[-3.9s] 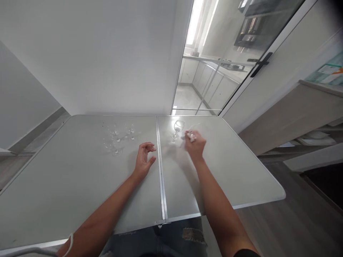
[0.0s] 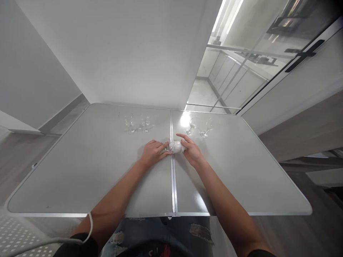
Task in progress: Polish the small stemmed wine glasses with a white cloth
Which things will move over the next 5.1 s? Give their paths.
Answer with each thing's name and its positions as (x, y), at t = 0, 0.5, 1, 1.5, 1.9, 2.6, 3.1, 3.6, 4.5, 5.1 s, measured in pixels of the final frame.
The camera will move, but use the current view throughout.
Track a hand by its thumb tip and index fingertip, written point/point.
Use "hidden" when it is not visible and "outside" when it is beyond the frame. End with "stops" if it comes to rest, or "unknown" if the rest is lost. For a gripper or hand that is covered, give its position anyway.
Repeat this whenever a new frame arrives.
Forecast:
white cloth: (176, 147) (176, 149) (177, 148) (180, 147) (179, 147) (183, 149) (181, 135) (188, 137) (178, 149) (172, 144)
left hand: (170, 152)/(168, 143) (171, 154)/(171, 144) (169, 152)/(169, 144) (171, 153)/(171, 144) (170, 151)/(170, 144) (175, 155)/(174, 157) (169, 150)/(172, 145) (170, 154)/(173, 151) (169, 152)/(168, 149) (166, 150)/(164, 152)
right hand: (181, 139)/(177, 135) (181, 147)/(173, 141) (183, 140)/(175, 134) (184, 146)/(178, 140) (183, 138)/(178, 136) (188, 143)/(181, 141) (187, 140)/(185, 134) (191, 138)/(188, 135) (182, 139)/(179, 142) (172, 150)/(165, 145)

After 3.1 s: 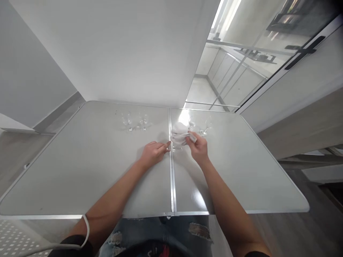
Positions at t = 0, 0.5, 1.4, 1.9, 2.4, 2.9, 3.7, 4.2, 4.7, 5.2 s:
white cloth: (181, 133) (188, 136) (177, 148) (171, 143) (184, 148) (175, 143) (185, 146) (169, 146) (169, 152) (166, 149)
small stemmed wine glass: (176, 146) (177, 151) (174, 148) (171, 146) (179, 153) (168, 145) (179, 151) (164, 140) (166, 141) (162, 141)
left hand: (168, 149)/(171, 144) (170, 153)/(172, 150) (168, 151)/(167, 148) (165, 149)/(163, 151) (171, 157)/(169, 155) (167, 146)/(162, 147) (173, 156)/(169, 155) (168, 145)/(164, 133) (166, 146)/(166, 131) (166, 147)/(162, 133)
right hand: (187, 138)/(184, 133) (191, 137)/(187, 134) (181, 137)/(178, 140) (172, 149)/(165, 144) (182, 140)/(181, 145) (175, 145)/(171, 133) (186, 136)/(177, 141) (172, 140)/(166, 140) (169, 144)/(165, 148) (164, 150)/(166, 138)

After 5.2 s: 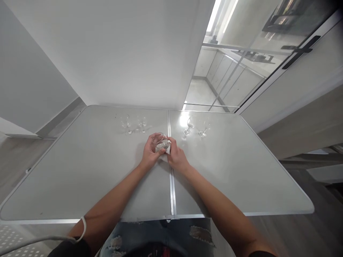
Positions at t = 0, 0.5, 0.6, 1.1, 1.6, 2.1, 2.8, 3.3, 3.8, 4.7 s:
white cloth: (165, 151) (166, 152) (165, 151) (167, 154) (169, 155) (172, 151) (172, 151) (173, 152) (201, 144) (216, 142)
small stemmed wine glass: (160, 143) (159, 143) (158, 142) (158, 143) (157, 142) (156, 139) (155, 137) (158, 139) (215, 142) (225, 130)
left hand: (164, 149)/(160, 135) (164, 148)/(159, 136) (164, 148)/(158, 136) (162, 150)/(158, 135) (161, 150)/(157, 133) (157, 146)/(152, 131) (158, 144)/(150, 131) (161, 146)/(155, 132) (162, 149)/(161, 135) (170, 156)/(158, 157)
right hand: (163, 152)/(165, 140) (164, 152)/(164, 145) (163, 151)/(164, 145) (164, 154)/(161, 149) (165, 153)/(166, 151) (168, 146)/(168, 146) (169, 145)/(172, 151) (166, 150)/(165, 143) (200, 135)/(198, 133) (219, 133)/(219, 135)

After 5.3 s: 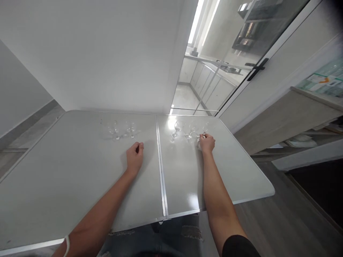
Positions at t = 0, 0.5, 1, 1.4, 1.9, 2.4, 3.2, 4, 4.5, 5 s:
white cloth: (199, 144) (200, 144) (199, 145) (200, 144) (183, 138) (161, 137) (169, 144) (165, 150) (166, 144) (167, 148)
small stemmed wine glass: (131, 131) (131, 131) (131, 131) (130, 131) (151, 143) (153, 145) (162, 149) (161, 151) (161, 147) (162, 151)
left hand: (142, 145)/(142, 152) (134, 144)/(128, 141) (141, 144)/(128, 135) (140, 133)/(129, 129) (154, 149)/(149, 139) (153, 153)/(150, 142) (159, 156)/(156, 144) (160, 159)/(159, 148) (159, 154)/(157, 144) (159, 155)/(161, 153)
right hand: (201, 136)/(202, 136) (201, 137)/(202, 136) (200, 136)/(209, 136) (198, 141)/(207, 140) (190, 136)/(189, 135) (162, 142)/(161, 140) (167, 147)/(164, 140) (169, 150)/(161, 144) (169, 140)/(167, 132) (167, 152)/(162, 142)

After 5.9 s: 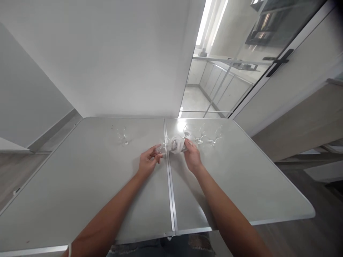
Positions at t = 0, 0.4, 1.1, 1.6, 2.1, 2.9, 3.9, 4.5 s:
white cloth: (178, 145) (175, 149) (167, 154) (171, 156) (174, 152) (178, 148) (165, 164) (164, 167)
small stemmed wine glass: (161, 149) (165, 152) (165, 156) (170, 154) (172, 153) (173, 153) (159, 151) (157, 152)
left hand: (161, 155)/(160, 146) (162, 156)/(166, 158) (165, 158)/(166, 167) (168, 161)/(165, 164) (167, 159)/(165, 164) (169, 158)/(170, 161) (159, 153)/(157, 148) (157, 152)/(158, 144)
right hand: (186, 140)/(180, 144) (177, 150)/(174, 141) (176, 154)/(170, 143) (169, 154)/(175, 142) (169, 154)/(173, 140) (175, 148)/(183, 135) (163, 158)/(164, 159) (162, 163)/(164, 164)

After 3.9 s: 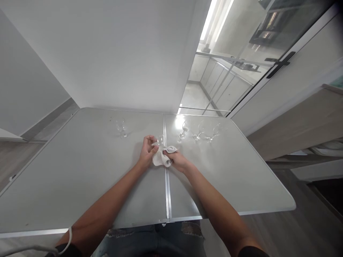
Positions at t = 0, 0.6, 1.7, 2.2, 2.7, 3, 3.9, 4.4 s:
white cloth: (163, 156) (163, 159) (172, 144) (176, 143) (176, 145) (177, 145) (168, 152) (193, 156)
small stemmed wine glass: (158, 144) (156, 145) (153, 141) (159, 147) (160, 150) (159, 149) (155, 148) (186, 138)
left hand: (158, 146)/(156, 141) (156, 145)/(158, 138) (155, 146)/(146, 136) (165, 155)/(155, 142) (166, 157)/(157, 145) (167, 157)/(157, 144) (164, 154)/(153, 140) (145, 140)/(143, 135)
right hand: (162, 151)/(162, 152) (161, 156)/(162, 156) (175, 140)/(172, 139) (172, 144)/(172, 139) (172, 145)/(172, 140) (172, 146)/(174, 143) (165, 153)/(163, 147) (187, 144)/(187, 146)

